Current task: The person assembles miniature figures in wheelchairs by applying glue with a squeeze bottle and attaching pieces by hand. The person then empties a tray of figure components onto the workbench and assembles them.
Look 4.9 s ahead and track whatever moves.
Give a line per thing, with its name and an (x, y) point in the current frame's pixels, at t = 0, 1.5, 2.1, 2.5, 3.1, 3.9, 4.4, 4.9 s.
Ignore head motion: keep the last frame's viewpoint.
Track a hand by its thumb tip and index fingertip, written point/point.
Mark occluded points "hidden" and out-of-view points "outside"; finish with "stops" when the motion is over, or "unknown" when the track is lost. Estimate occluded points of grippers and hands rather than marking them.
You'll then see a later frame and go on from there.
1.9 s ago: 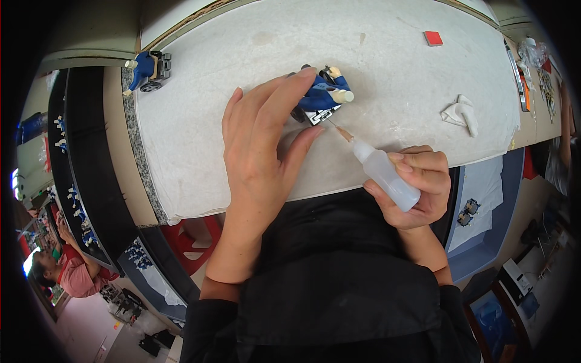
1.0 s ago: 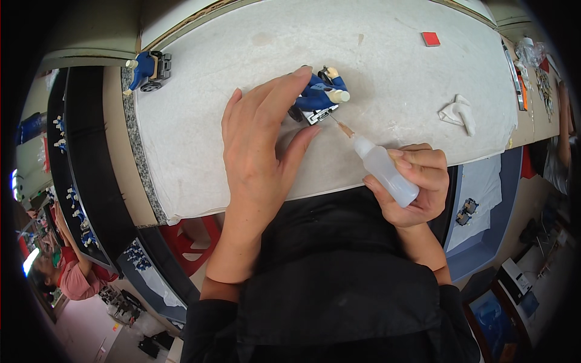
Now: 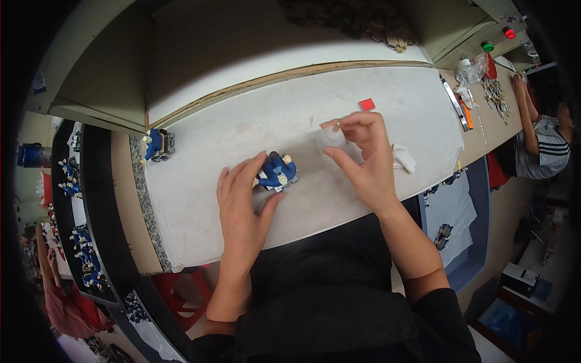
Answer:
translucent glue squeeze bottle: (330, 138) (319, 127) stops
blue wheelchair figure: (276, 172) (286, 170) (280, 173) (280, 174) (278, 175) (277, 174) (269, 154) (314, 221)
gray and tan wheelchair backrest: hidden (358, 166) (293, 189) (291, 187) (290, 187) (283, 193) (278, 172) (309, 215)
left hand: (277, 194)/(262, 157) (283, 190)/(277, 153) (282, 188)/(272, 151) (282, 189)/(270, 153) (280, 188)/(268, 155) (290, 189)/(279, 151) (286, 167)/(270, 150) (305, 221)/(312, 181)
right hand: (328, 150)/(344, 125) (373, 166)/(369, 156) (310, 185)/(297, 185) (308, 184)/(295, 182) (306, 184)/(293, 183) (299, 185)/(289, 184) (292, 169)/(290, 165) (323, 235)/(315, 222)

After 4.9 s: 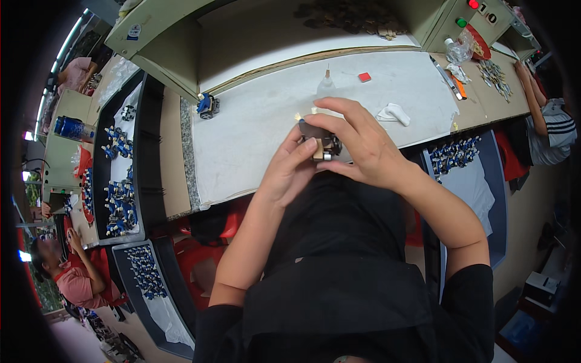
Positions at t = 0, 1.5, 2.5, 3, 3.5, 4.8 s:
blue wheelchair figure: (320, 141) (345, 180) (334, 229) (333, 229) (331, 222) (330, 220)
gray and tan wheelchair backrest: (315, 135) (349, 174) (345, 224) (343, 225) (339, 222) (339, 217)
left hand: (312, 140)/(320, 120) (332, 192)/(343, 163) (331, 244)/(345, 217) (330, 247)/(344, 222) (326, 216)/(339, 214) (327, 226)/(338, 210)
right hand: (328, 157)/(314, 120) (329, 196)/(355, 155) (337, 232)/(340, 230) (335, 231)/(338, 230) (329, 213)/(330, 225) (329, 217)/(330, 223)

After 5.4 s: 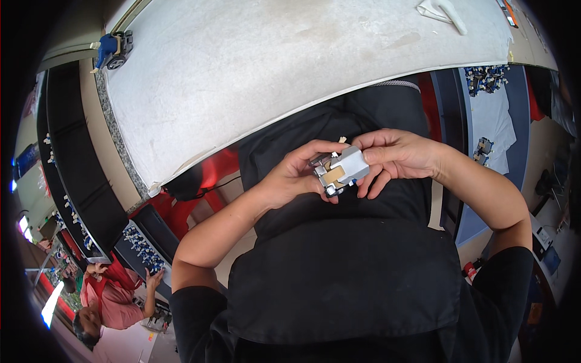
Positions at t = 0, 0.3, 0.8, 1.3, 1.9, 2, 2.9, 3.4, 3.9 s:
blue wheelchair figure: (336, 170) (339, 171) (354, 176) (368, 160) (424, 163) (434, 153) hidden hidden hidden
gray and tan wheelchair backrest: (349, 166) (353, 166) (369, 174) (362, 164) (392, 163) (400, 154) hidden hidden hidden
black plastic tray with white liner: (73, 159) (73, 159) (73, 159) (73, 159) (73, 159) (73, 159) (73, 159) (94, 136) (99, 190)
batch of blue wheelchair figures: (71, 213) (71, 213) (71, 213) (71, 213) (71, 213) (71, 213) (71, 213) (96, 163) (95, 224)
left hand: (327, 187)/(344, 146) (336, 199)/(344, 143) (349, 210)/(369, 164) (341, 194)/(364, 155) (367, 189)/(395, 157) (380, 183)/(403, 130) (73, 246)/(62, 248) (86, 224)/(88, 222) (118, 308)/(116, 291)
right hand: (362, 151)/(351, 166) (359, 172)/(351, 167) (360, 198)/(376, 165) (354, 183)/(362, 166) (383, 177)/(392, 162) (390, 171)/(400, 156) (493, 86)/(507, 81) (82, 211)/(85, 163) (97, 186)/(77, 144)

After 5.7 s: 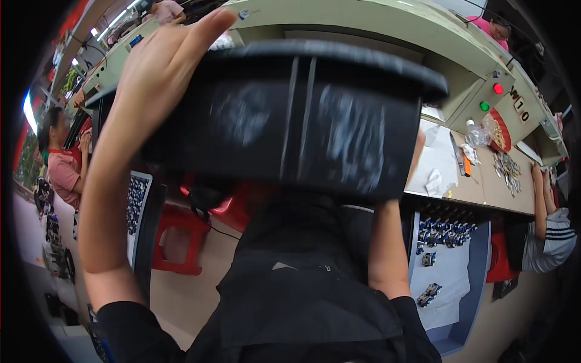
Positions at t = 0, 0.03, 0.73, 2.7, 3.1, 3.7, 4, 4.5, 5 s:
black plastic tray with white liner: (290, 123) (295, 106) (285, 81) (286, 84) (265, 70) (159, 64) (156, 149) (138, 204) (118, 227)
left hand: (223, 28)/(196, 57) (242, 8)/(205, 38) (152, 115)/(168, 103) (147, 92)/(157, 88) (137, 98)/(144, 92) (114, 138)/(128, 109) (100, 199)/(114, 179) (113, 260)/(122, 252) (105, 257)/(109, 253)
right hand: (405, 155)/(400, 118) (409, 137)/(399, 105) (396, 86)/(389, 83) unknown

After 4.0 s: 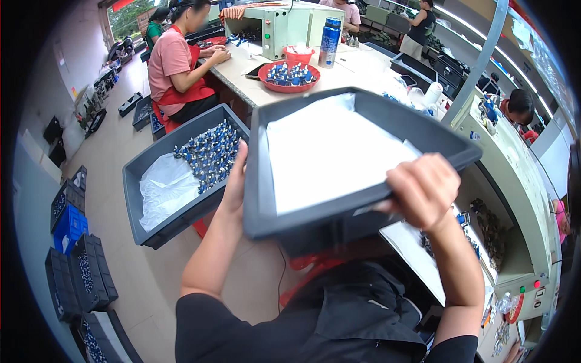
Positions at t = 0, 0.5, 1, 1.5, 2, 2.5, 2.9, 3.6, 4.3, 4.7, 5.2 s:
black plastic tray with white liner: (340, 163) (249, 175) (186, 158) (195, 159) (197, 164) (212, 157) (200, 154) (203, 112) (364, 127) stops
left hand: (235, 145)/(271, 143) (181, 205)/(192, 201) (152, 172)/(156, 172) (162, 172)/(152, 159) (184, 171)/(171, 153) (170, 190)/(168, 189) (173, 193)/(164, 186) (167, 141)/(165, 146) (376, 186)/(381, 160) (420, 241)/(434, 223) (430, 272)/(447, 272)
right hand: (373, 200)/(398, 177) (336, 224)/(326, 210) (404, 254)/(407, 247) (411, 278)/(415, 274) (424, 292)/(427, 290) (435, 297)/(435, 295) (434, 297)/(434, 296) (435, 296)/(435, 294) (443, 287)/(457, 281) (435, 273)/(451, 258) (444, 273)/(451, 269)

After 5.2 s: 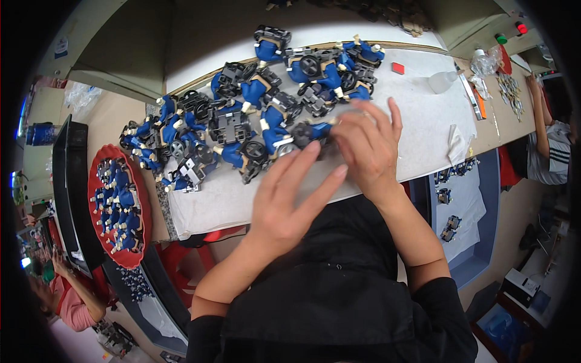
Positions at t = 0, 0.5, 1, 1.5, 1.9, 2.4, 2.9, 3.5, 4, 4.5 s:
translucent glue squeeze bottle: (442, 82) (442, 82) (444, 52) (426, 195) (391, 215) (381, 215) (382, 214) (383, 213) (381, 218) hidden
blue wheelchair figure: (310, 134) (309, 127) (337, 163) (332, 165) (336, 165) (338, 164) stops
left hand: (306, 188)/(331, 167) (297, 148)/(304, 130) (324, 182)/(324, 157) (325, 183)/(324, 148) (329, 185)/(321, 152) unknown
right hand: (340, 142)/(339, 132) (450, 85)/(470, 75) (440, 55)/(444, 44) (420, 200)/(432, 185) (371, 223)/(402, 208) (359, 221)/(388, 208) unknown

